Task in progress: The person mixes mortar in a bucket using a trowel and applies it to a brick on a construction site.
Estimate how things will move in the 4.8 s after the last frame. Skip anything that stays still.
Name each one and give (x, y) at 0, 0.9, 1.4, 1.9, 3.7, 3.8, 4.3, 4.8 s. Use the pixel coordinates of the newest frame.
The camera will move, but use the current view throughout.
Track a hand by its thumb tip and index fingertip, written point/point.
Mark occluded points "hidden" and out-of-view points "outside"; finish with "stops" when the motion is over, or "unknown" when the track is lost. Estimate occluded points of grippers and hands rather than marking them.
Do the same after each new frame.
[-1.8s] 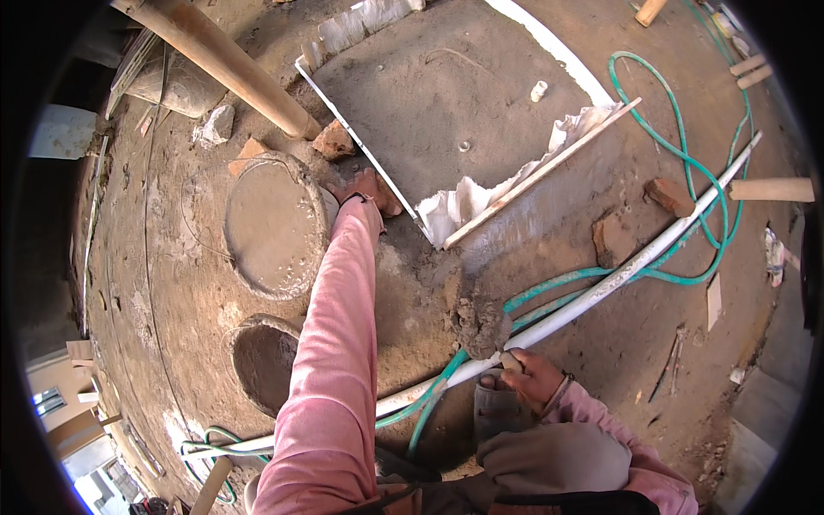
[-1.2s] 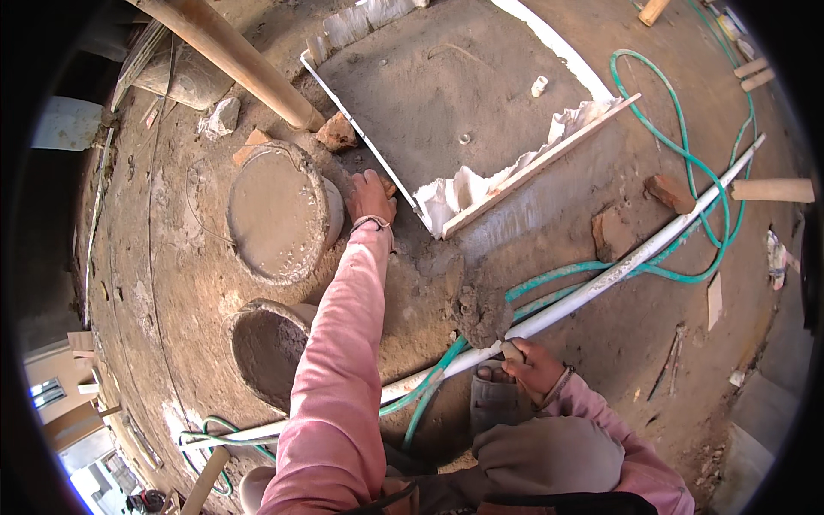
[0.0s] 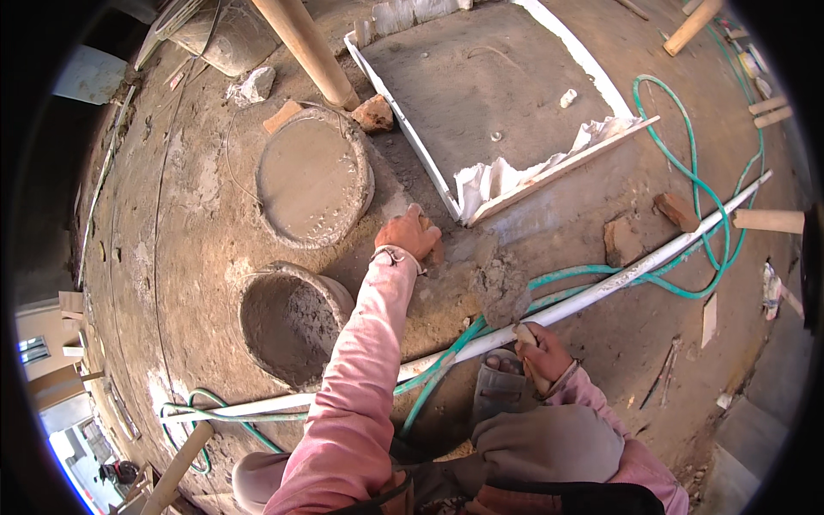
steel trowel with wooden handle: (511, 312) (444, 214) (440, 234) (429, 272) (333, 299) (328, 282) (359, 321) (382, 304)
dark, nearly empty mortar bucket: (295, 324) (295, 324) (295, 324) (295, 324) (317, 335) (318, 331) (326, 334) (324, 346)
flat orange brick piece: (434, 248) (400, 298) stops
left hand: (433, 230)/(416, 215) (420, 315)/(395, 294) (393, 420)/(397, 389) (223, 318)/(233, 309) (247, 304)/(261, 304) (249, 303)/(264, 305) (258, 305)/(272, 305) (285, 329)/(295, 326)
right hand: (519, 348)/(514, 338) (446, 272)/(461, 239) (444, 267)/(453, 246) (454, 342)/(457, 300) (386, 335)/(374, 317) (386, 332)/(375, 314) (403, 347)/(392, 325) (402, 336)/(398, 317)

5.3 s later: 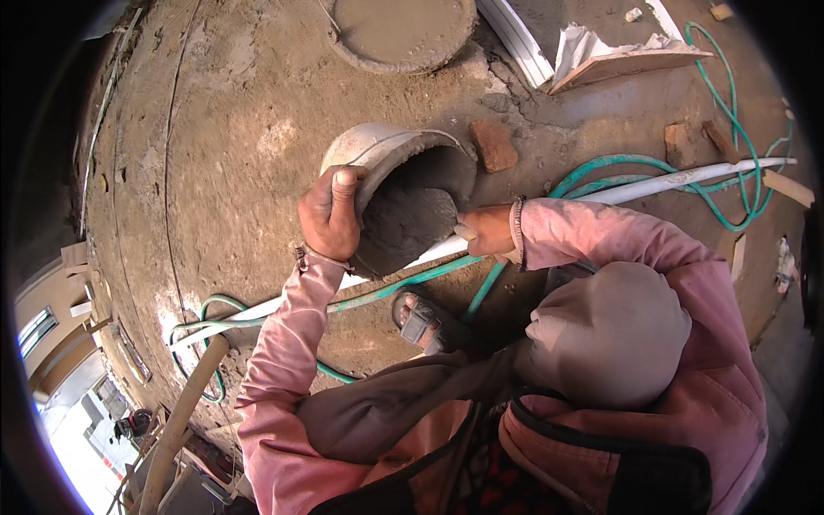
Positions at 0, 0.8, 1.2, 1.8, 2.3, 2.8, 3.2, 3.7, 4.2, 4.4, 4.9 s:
steel trowel with wooden handle: (435, 216) (453, 193) (522, 76) (512, 64) (458, 175) (391, 165) (425, 171) (391, 117) (402, 148) (401, 141) (409, 191)
dark, nearly empty mortar bucket: (402, 197) (381, 175) (384, 174) (390, 169) (377, 168) (380, 174) (388, 164) (392, 161) (395, 159) (389, 167) (382, 165)
left hand: (347, 169)/(360, 175) (287, 145)/(313, 149) (292, 148)/(315, 152) (290, 145)/(315, 149) (280, 133)/(305, 137) (288, 130)/(308, 137) (298, 118)/(320, 128) (305, 116)/(325, 129) (315, 115)/(332, 124) (306, 123)/(324, 131) (293, 126)/(317, 133)
right hand: (472, 249)/(472, 236) (507, 249)/(496, 242) (520, 124)/(528, 121) (501, 95)/(514, 84) (515, 213)/(507, 183) (447, 188)/(427, 164) (466, 185)/(453, 165) (452, 155)/(445, 136) (470, 184)/(458, 167) (458, 176)/(442, 154) (459, 204)/(443, 183)

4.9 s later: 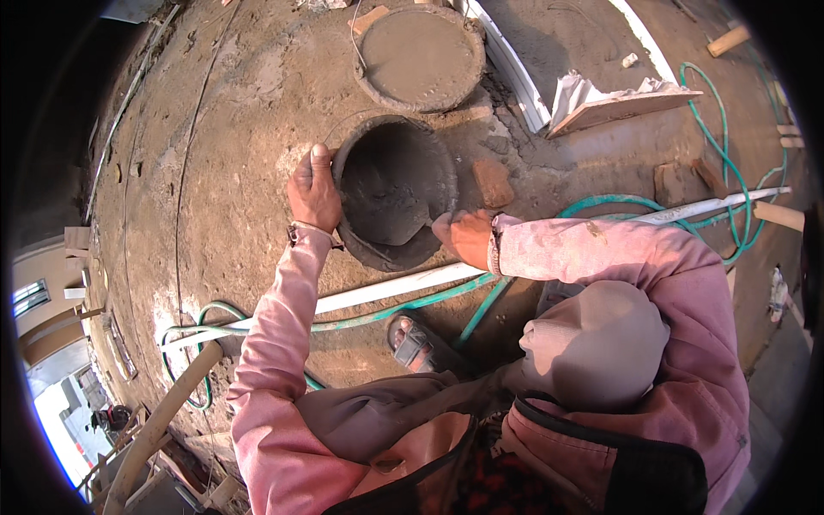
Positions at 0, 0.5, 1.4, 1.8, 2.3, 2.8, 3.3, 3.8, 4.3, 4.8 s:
steel trowel with wooden handle: (415, 219) (411, 154) (445, 215) (422, 250) (440, 227) (519, 94) (508, 98) (538, 139) (642, 199) (643, 197)
dark, nearly empty mortar bucket: (394, 192) (394, 191) (407, 205) (393, 214) (389, 190) (383, 189) (373, 187) (334, 170) stops
mortar-stained brick chunk: (475, 27) (475, 27) (475, 27) (475, 27) (475, 27) (475, 27) (475, 27) (475, 27) (450, 32) (442, 30)
left hand: (321, 146)/(339, 156) (315, 142)/(334, 152) (381, 173)/(387, 182) (348, 192)/(363, 201) (278, 177)/(306, 177) (271, 184)/(296, 185) (256, 176)/(281, 179) (346, 87)/(323, 57) (471, 43)/(461, 25) (462, 36)/(452, 26)
right hand: (459, 233)/(446, 214) (449, 209)/(440, 188) (469, 231)/(473, 221) (446, 268)/(446, 272) (490, 264)/(469, 268) (501, 132)/(510, 128) (489, 118)/(505, 117) (543, 190)/(546, 173) (623, 231)/(622, 217) (628, 232)/(627, 220)

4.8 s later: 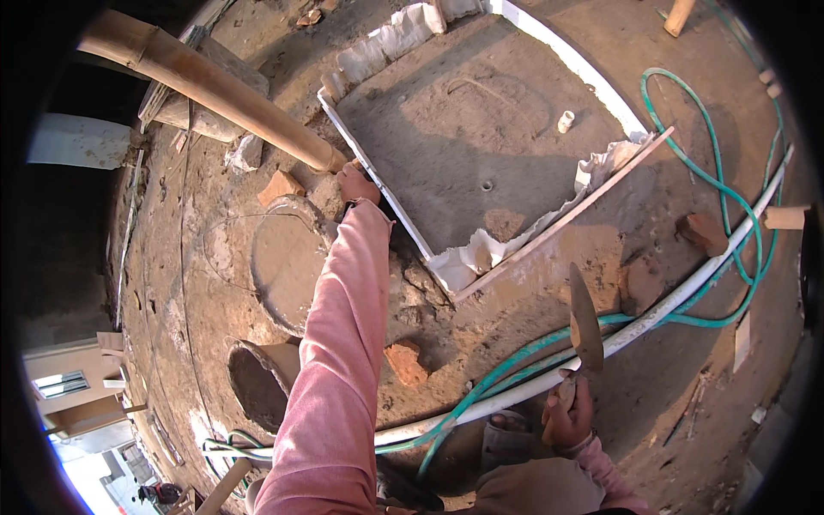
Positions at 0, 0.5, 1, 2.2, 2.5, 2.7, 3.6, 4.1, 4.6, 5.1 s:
steel trowel with wooden handle: (585, 341) (576, 337) (568, 343) (415, 227) (415, 236) (406, 258) (352, 396) (252, 364) (244, 380) (275, 380)
mortar-stained brick chunk: (348, 173) (324, 152) (330, 307) (338, 399) stops
left hand: (367, 174)/(354, 165) (345, 149)/(329, 146) (301, 352)/(284, 282) (330, 464)/(325, 439) (284, 450)/(285, 430) (238, 432)/(241, 419) (218, 394)/(224, 385) (217, 383)/(217, 369) (215, 371)/(218, 358) (214, 371)/(217, 359)
right hand: (555, 398)/(561, 375) (546, 395)/(554, 370) (530, 397)/(539, 367) (408, 260)/(415, 256) (411, 274)/(424, 258) (405, 294)/(420, 275) (405, 436)/(389, 408) (286, 386)/(284, 375) (285, 388)/(268, 377) (304, 385)/(287, 372)

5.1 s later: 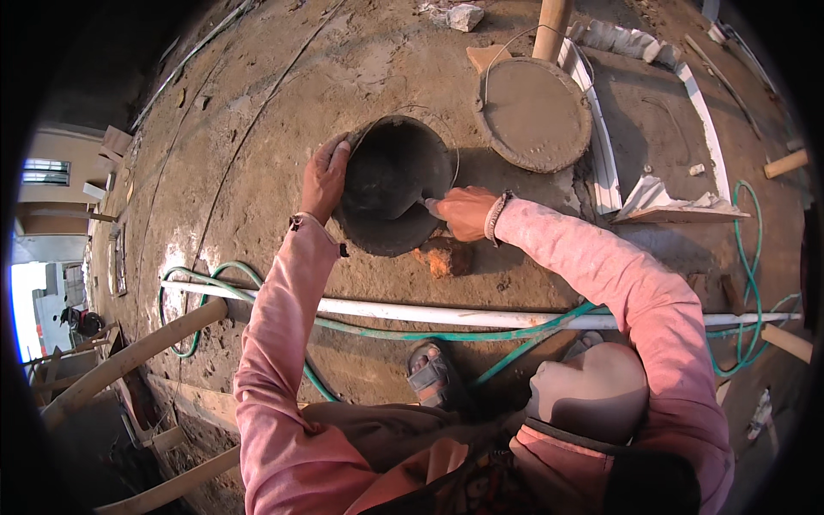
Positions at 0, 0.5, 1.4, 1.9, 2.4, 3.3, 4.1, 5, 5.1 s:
steel trowel with wooden handle: (411, 197) (407, 177) (432, 198) (428, 226) (624, 187) (583, 270) (600, 243) (645, 294) (645, 292)
dark, nearly empty mortar bucket: (391, 185) (408, 181) (417, 180) (411, 183) (337, 199) (293, 206) (268, 214) stops
bucket full of wet mortar: (533, 115) (533, 115) (533, 115) (533, 115) (533, 115) (533, 115) (533, 115) (462, 100) (457, 101)
left hand: (348, 142)/(350, 136) (366, 132)/(368, 127) (382, 135)/(380, 131) (346, 151)/(350, 143) (273, 192)/(261, 193) (322, 218)/(331, 199) (523, 52)/(500, 40) (457, 21)/(455, 36) (451, 20)/(450, 36)
right hand: (452, 217)/(431, 196) (453, 213)/(433, 190) (454, 233)/(450, 214) (460, 237)/(446, 244) (622, 262)/(611, 219) (574, 323)/(579, 303) (602, 287)/(610, 268) (628, 350)/(639, 332) (630, 346)/(640, 327)

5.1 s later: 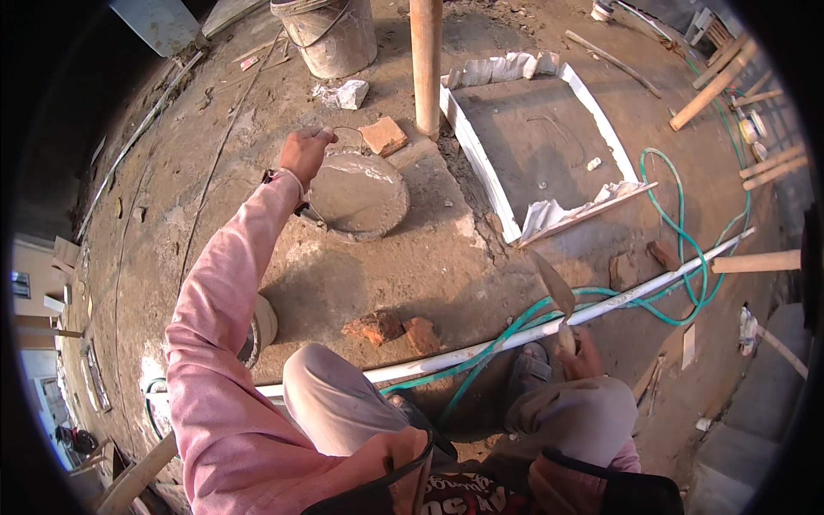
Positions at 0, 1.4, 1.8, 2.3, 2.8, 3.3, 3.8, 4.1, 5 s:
steel trowel with wooden handle: (560, 299) (301, 209) (296, 213) (277, 216) (251, 203) (285, 216) (294, 205) (300, 199) (310, 229)
bucket full of wet mortar: (354, 196) (323, 217) (322, 211) (321, 208) (320, 212) (323, 212) (326, 215) stops
left hand: (332, 130)/(334, 141) (304, 254)/(298, 260) (304, 249)/(293, 253) (308, 248)/(301, 251) (304, 250)/(299, 252) (306, 252)/(300, 249) (308, 253)/(296, 253) (305, 253)/(294, 253) (300, 257)/(296, 257)
right hand: (559, 348)/(566, 328) (332, 203)/(332, 195) (328, 219)/(322, 209) (284, 195)/(282, 195) (279, 180)/(269, 182) (318, 213)/(306, 205) (325, 225)/(322, 217) (348, 204)/(346, 188) (325, 245)/(333, 250)

